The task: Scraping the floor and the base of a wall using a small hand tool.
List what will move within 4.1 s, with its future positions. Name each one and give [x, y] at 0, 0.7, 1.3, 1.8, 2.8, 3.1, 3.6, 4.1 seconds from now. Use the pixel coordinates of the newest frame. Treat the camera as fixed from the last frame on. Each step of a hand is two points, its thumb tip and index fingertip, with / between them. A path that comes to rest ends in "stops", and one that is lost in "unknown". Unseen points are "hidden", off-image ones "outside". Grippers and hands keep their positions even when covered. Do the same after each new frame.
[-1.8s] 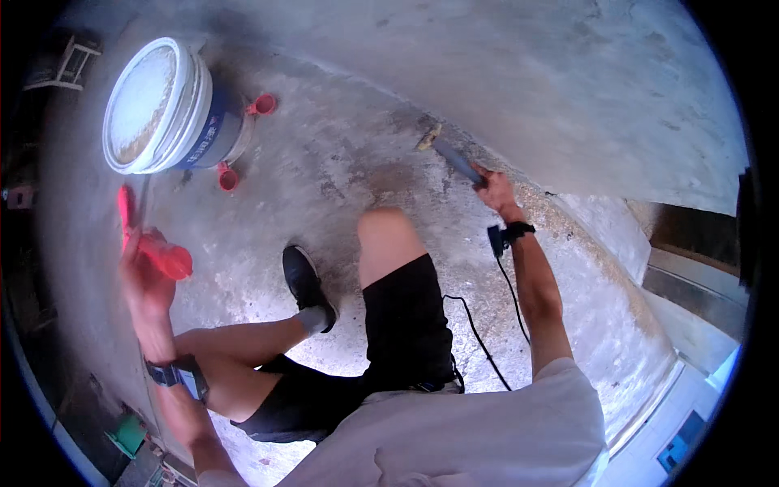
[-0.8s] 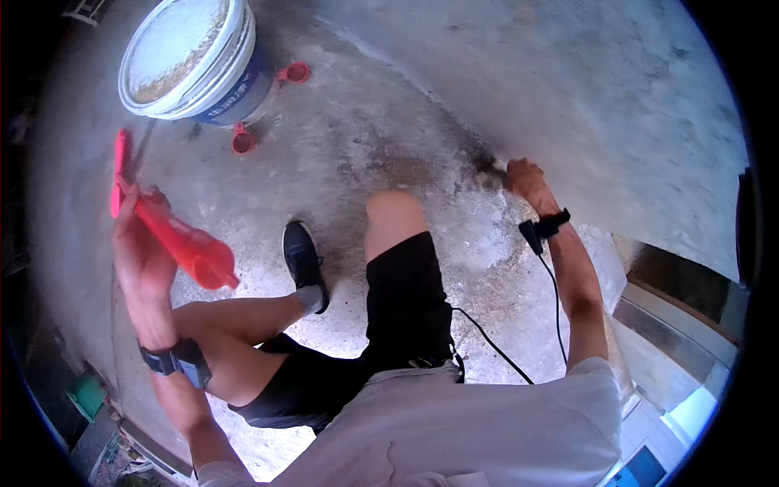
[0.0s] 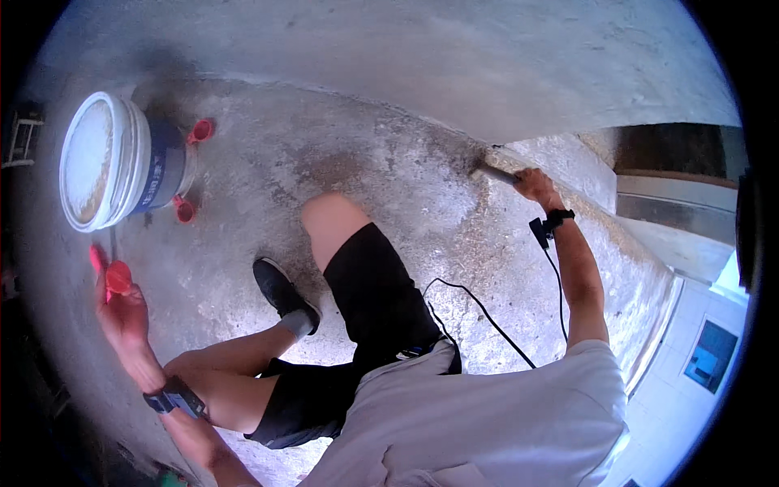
small hand scraper with grey handle: [499, 174] [474, 175] [446, 160] [425, 175] [504, 201] [496, 196] [523, 199] [531, 229]
red long-handled broom with pink head: [110, 275] [107, 252] [108, 255] [103, 263] [106, 256] [103, 247] [104, 252] [104, 259]
left hand: [103, 280]/[104, 254] [101, 251]/[108, 236] [100, 253]/[106, 238] [95, 267]/[100, 245] [95, 242]/[102, 231] [96, 235]/[101, 227] [100, 239]/[104, 231] [96, 244]/[101, 236]
right hand: [518, 184]/[516, 176] [461, 201]/[477, 188] [430, 183]/[451, 169] [420, 201]/[442, 184] [502, 217]/[506, 214] [495, 211]/[502, 205] [521, 215]/[524, 210] [533, 239]/[535, 236]

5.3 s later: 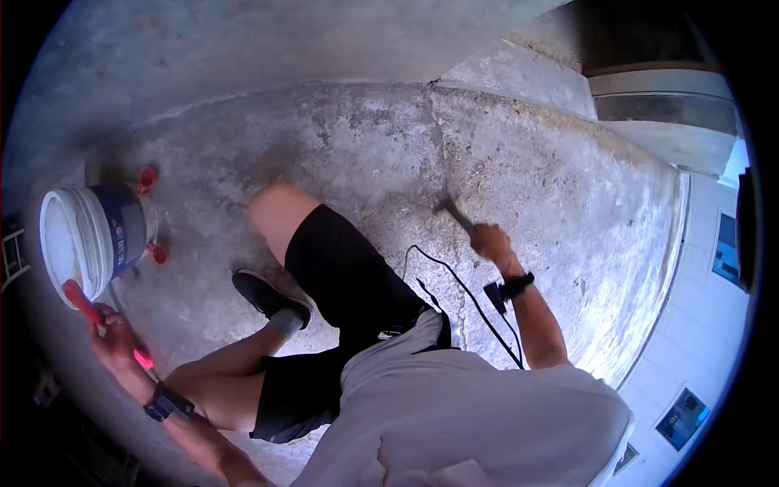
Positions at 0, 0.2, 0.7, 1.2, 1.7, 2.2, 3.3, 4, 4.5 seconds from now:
small hand scraper with grey handle: [460, 218] [475, 240] [433, 195] [449, 181] [352, 136] [322, 157] [293, 176] [282, 199] [197, 243]
red long-handled broom with pink head: [101, 321] [104, 304] [97, 286] [103, 307] [103, 324] [110, 342] [110, 364] [126, 426] [144, 447]
left hand: [92, 316]/[92, 305] [94, 295]/[96, 284] [91, 279]/[93, 268] [97, 312]/[98, 300] [101, 333]/[102, 321] [104, 343]/[104, 330] [104, 367]/[106, 358] [124, 440]/[119, 415] [150, 462]/[143, 442]
right hand: [474, 239]/[476, 237] [483, 263]/[483, 244] [443, 240]/[449, 228] [451, 210]/[453, 212] [379, 159]/[380, 149] [354, 168]/[351, 150] [314, 188]/[317, 171] [308, 199]/[301, 184] [209, 229]/[208, 220]

